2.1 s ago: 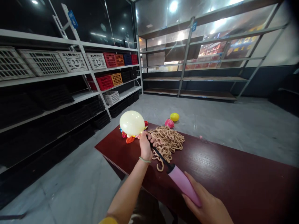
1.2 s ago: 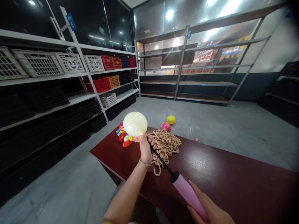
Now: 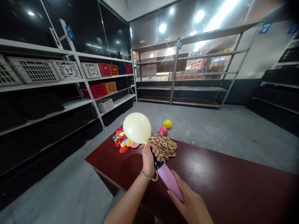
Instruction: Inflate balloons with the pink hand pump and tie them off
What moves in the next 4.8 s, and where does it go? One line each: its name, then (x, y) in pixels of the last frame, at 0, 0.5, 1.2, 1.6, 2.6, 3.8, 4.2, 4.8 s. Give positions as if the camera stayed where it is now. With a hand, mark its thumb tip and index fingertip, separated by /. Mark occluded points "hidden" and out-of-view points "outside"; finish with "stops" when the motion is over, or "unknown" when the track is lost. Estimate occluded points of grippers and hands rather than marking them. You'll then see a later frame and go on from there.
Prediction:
cream balloon: (137, 128) (132, 128) (140, 133) (134, 127) (146, 133) (178, 155) (178, 167) (183, 174)
pink hand pump: (167, 177) (183, 194) (170, 176) (199, 180) (202, 181) stops
short piece of tan rope: hidden hidden hidden hidden hidden (164, 156) (164, 153) (164, 164)
left hand: (151, 141)/(152, 147) (144, 135)/(146, 140) (152, 142)/(154, 147) (148, 140)/(150, 144) (146, 150)/(148, 156) (165, 158)/(156, 165) (165, 158)/(157, 171) (166, 172)/(161, 183)
right hand: (173, 190)/(172, 171) (192, 210)/(187, 187) (176, 188)/(174, 169) (208, 196)/(206, 178) (163, 156)/(161, 155) (163, 141)/(161, 142) (162, 142)/(161, 142) (161, 144)/(162, 147)

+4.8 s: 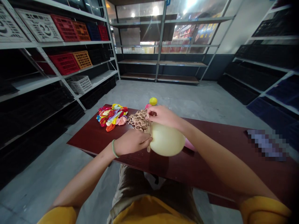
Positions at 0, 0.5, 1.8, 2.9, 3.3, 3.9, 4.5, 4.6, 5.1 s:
cream balloon: (167, 138) (167, 87) (150, 110) (148, 106) (143, 121) (147, 131) (148, 142) stops
short piece of tan rope: (150, 133) (143, 136) (144, 132) (148, 124) (146, 120) stops
left hand: (153, 140)/(148, 149) (138, 117)/(132, 128) (138, 124)/(131, 130) (138, 122)/(136, 132) (138, 126)/(135, 135) (143, 130)/(139, 136) (135, 123)/(138, 122) stops

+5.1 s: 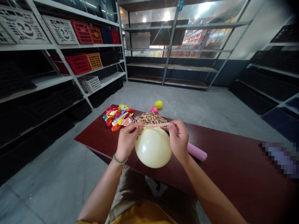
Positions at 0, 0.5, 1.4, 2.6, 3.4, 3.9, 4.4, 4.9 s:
cream balloon: (153, 147) (169, 162) (165, 145) (167, 154) (170, 157) (172, 153) (160, 134) (168, 145)
short piece of tan rope: (154, 125) (153, 125) (157, 124) (156, 130) (158, 135) (158, 134) (163, 140) (155, 141)
left hand: (143, 127)/(144, 123) (150, 135)/(152, 134) (150, 128)/(151, 129) (153, 133)/(153, 136) (160, 143)/(159, 145) (155, 135)/(153, 139) (161, 142)/(158, 147) (162, 148)/(159, 154)
right hand: (171, 124)/(169, 128) (162, 117)/(160, 120) (176, 121)/(168, 121) (173, 128)/(168, 130) (157, 128)/(163, 134) (173, 127)/(171, 130) (168, 128)/(166, 130) (149, 134)/(148, 137)

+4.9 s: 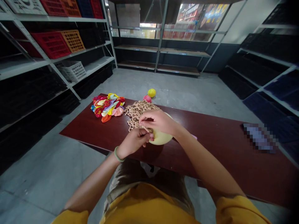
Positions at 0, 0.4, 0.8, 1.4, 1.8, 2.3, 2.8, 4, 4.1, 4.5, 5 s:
cream balloon: (160, 132) (162, 137) (158, 135) (155, 127) (159, 131) (156, 132) (154, 130) (155, 112) (155, 111) (159, 109) (165, 100)
short piece of tan rope: (147, 129) (145, 125) (144, 127) (145, 126) (145, 127) (145, 129) (142, 127) (141, 129) (140, 128) (149, 128) (159, 124)
left hand: (154, 135)/(151, 142) (150, 127)/(150, 135) (148, 125)/(148, 134) (145, 124)/(144, 126) (148, 125)/(145, 126) (146, 125)/(143, 126) (142, 123)/(142, 122) (137, 118)/(137, 120) (136, 118)/(136, 120) (145, 120)/(144, 121) (158, 122)/(157, 123)
right hand: (140, 122)/(139, 126) (153, 124)/(147, 126) (150, 126)/(151, 128) (151, 123)/(148, 124) (152, 123)/(153, 128) (150, 122)/(149, 125) (147, 122)/(147, 122) (158, 129)/(156, 130) (159, 129)/(156, 130) (164, 123)/(165, 120) (178, 113)/(188, 103)

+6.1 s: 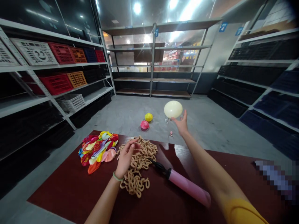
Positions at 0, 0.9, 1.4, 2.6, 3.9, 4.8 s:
pink hand pump: (184, 184) (184, 184) (184, 184) (184, 184) (158, 201) (151, 202)
yellow balloon: hidden hidden (99, 158) (160, 178) (117, 174) (115, 175)
left hand: (135, 145)/(137, 141) (91, 173)/(91, 166) (91, 172)/(91, 165) (167, 196)/(167, 191) (119, 173)/(122, 166) (118, 174)/(121, 168)

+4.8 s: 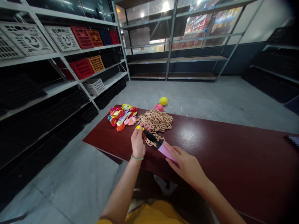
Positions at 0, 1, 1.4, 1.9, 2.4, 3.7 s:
pink hand pump: (167, 151) (182, 162) (173, 159) (164, 151) (171, 162) (162, 150)
yellow balloon: (139, 128) (122, 119) (124, 116) (132, 117) (119, 117) (126, 117)
left hand: (142, 126)/(143, 124) (136, 119)/(136, 123) (136, 121)/(135, 125) (143, 120)/(145, 125) (133, 119)/(133, 123) (140, 120)/(141, 125)
right hand: (170, 158)/(165, 142) (190, 169)/(184, 154) (178, 165)/(174, 149) (170, 161)/(170, 144) (179, 171)/(171, 156) (168, 160)/(163, 147)

